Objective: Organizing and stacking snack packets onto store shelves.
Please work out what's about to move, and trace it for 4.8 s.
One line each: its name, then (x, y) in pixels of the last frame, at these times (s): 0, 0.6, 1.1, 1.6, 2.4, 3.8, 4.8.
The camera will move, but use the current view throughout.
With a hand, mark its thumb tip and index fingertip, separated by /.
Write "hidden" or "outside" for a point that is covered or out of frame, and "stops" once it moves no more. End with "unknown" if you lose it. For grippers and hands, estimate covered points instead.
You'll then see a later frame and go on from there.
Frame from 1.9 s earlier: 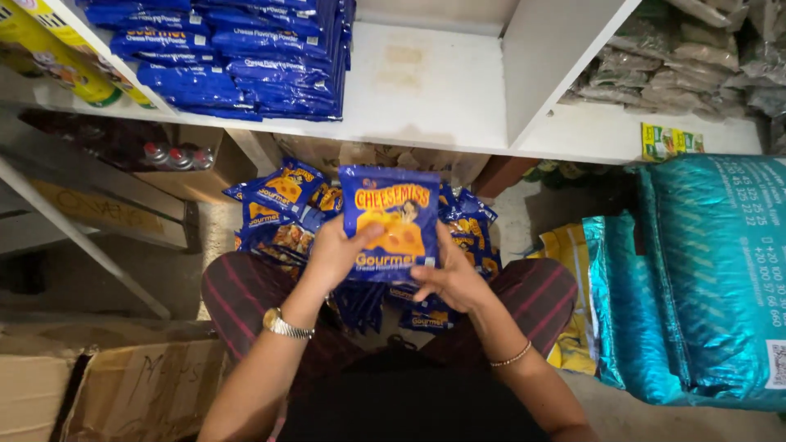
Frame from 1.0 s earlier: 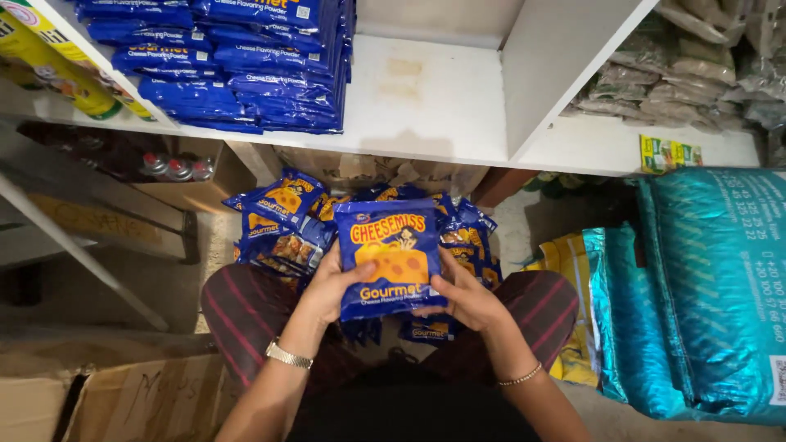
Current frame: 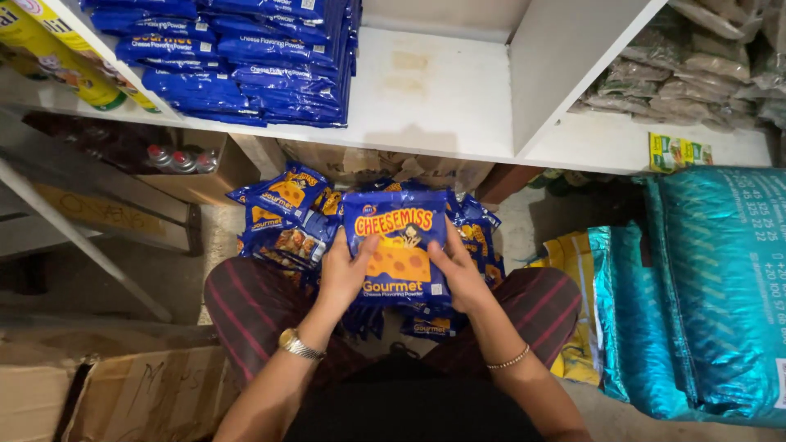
blue Cheesemiss cheese powder packet: (395, 253) (379, 227) (302, 1) outside hidden hidden outside
blue Cheesemiss cheese powder packet: hidden hidden (388, 210) (388, 210) (388, 210) (384, 235) (384, 284)
left hand: (374, 237)/(362, 232) (355, 220)/(345, 200) (265, 26)/outside outside unknown
right hand: (427, 248)/(437, 215) (422, 211)/(426, 190) (370, 3)/outside outside unknown

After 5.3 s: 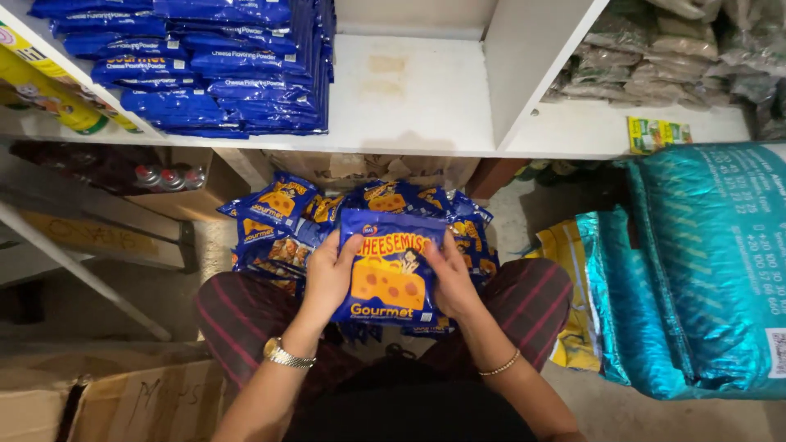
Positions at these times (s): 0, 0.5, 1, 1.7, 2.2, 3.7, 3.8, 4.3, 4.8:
blue Cheesemiss cheese powder packet: (389, 273) (381, 257) (404, 226) (396, 239) (402, 220) (389, 168) (394, 167) (401, 164) (388, 208)
left hand: (361, 238)/(364, 233) (367, 253)/(361, 242) (352, 249)/(355, 267) (371, 239)/(366, 211) (369, 211)/(356, 179) (357, 169)/(358, 153) (370, 188)/(359, 147) (380, 200)/(367, 158) (370, 204)/(365, 187)
right hand: (425, 244)/(425, 225) (411, 275)/(409, 245) (426, 263)/(431, 226) unknown

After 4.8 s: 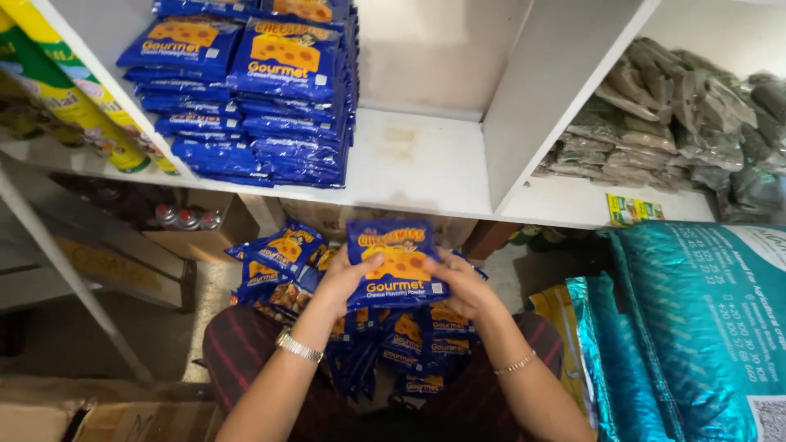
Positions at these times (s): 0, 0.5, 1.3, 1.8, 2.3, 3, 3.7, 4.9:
blue Cheesemiss cheese powder packet: (394, 262) (352, 244) (203, 32) (195, 54) hidden hidden (179, 41) (179, 41)
blue Cheesemiss cheese powder packet: hidden hidden hidden hidden hidden hidden (390, 275) (428, 287)
left hand: (381, 256)/(376, 240) (341, 251)/(334, 227) (152, 38)/(143, 18) (218, 29)/(208, 12) unknown
right hand: (428, 263)/(421, 248) (389, 248)/(392, 217) (242, 35)/(250, 15) (232, 63)/(234, 37) (382, 139)/(368, 122) (394, 306)/(393, 299) (407, 288)/(403, 288) (456, 295)/(432, 283)

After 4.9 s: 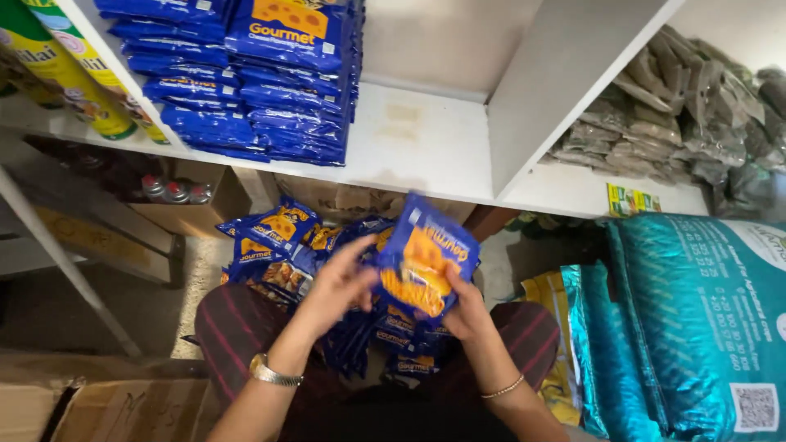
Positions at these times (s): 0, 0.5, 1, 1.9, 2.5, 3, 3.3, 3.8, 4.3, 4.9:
blue Cheesemiss cheese powder packet: (424, 259) (418, 255) (402, 311) (411, 274) (419, 285) (415, 276) (396, 310) (400, 272) (413, 167) (422, 175)
blue Cheesemiss cheese powder packet: (280, 226) (280, 226) (280, 226) (280, 226) (280, 226) (280, 226) (280, 226) (280, 226) (280, 226) (281, 242)
left hand: (374, 277)/(376, 250) (360, 242)/(361, 242) (360, 254)/(357, 261) (414, 227)/(400, 225) (407, 251)/(404, 248) (395, 268)/(383, 259) (381, 299)/(377, 294) (382, 255)/(381, 246) (377, 175)/(374, 156) (278, 252)/(271, 246)
right hand: (450, 268)/(427, 256) (469, 272)/(438, 248) (440, 267)/(427, 276) (439, 264)/(429, 254) (458, 264)/(450, 254) (442, 278)/(439, 256) (412, 322)/(419, 289) (418, 284)/(425, 251) (426, 172)/(438, 148) (389, 182)/(397, 156)

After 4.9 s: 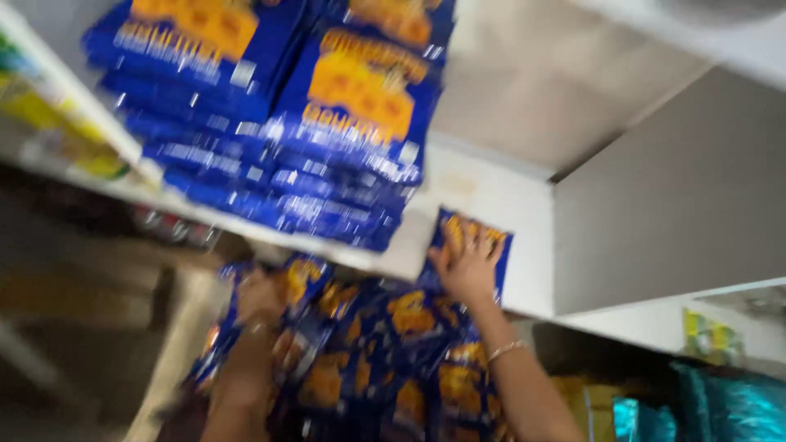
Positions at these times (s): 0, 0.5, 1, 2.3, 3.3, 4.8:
blue Cheesemiss cheese powder packet: (290, 282) (317, 290) (431, 431) outside outside outside
left hand: (284, 287)/(277, 279) (321, 303)/(313, 289) unknown
right hand: (430, 255)/(445, 224) (438, 247)/(455, 218) (482, 396)/(479, 365) (525, 427)/(507, 420) outside/(474, 431) outside/(467, 410)

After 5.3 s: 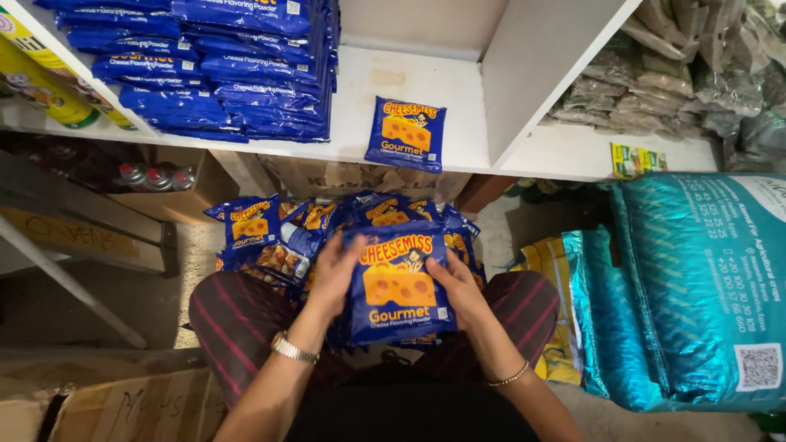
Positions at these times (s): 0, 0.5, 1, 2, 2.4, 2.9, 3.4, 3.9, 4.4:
blue Cheesemiss cheese powder packet: (398, 284) (389, 295) (400, 293) (392, 312) (412, 195) (407, 146) (408, 131) (409, 142) (409, 142)
left hand: (364, 244)/(365, 238) (346, 235)/(357, 235) (380, 269)/(386, 267) (360, 283)/(360, 292) (379, 168)/(376, 169) (378, 144)/(372, 130) (373, 138)/(358, 117) (337, 274)/(337, 273) (342, 259)/(336, 252)
right hand: (429, 261)/(421, 246) (429, 265)/(420, 251) (434, 256)/(423, 255) (422, 292)/(424, 283) (450, 183)/(458, 166) (437, 157)/(449, 134) (439, 147)/(456, 124) (436, 284)/(437, 271) (430, 266)/(425, 252)

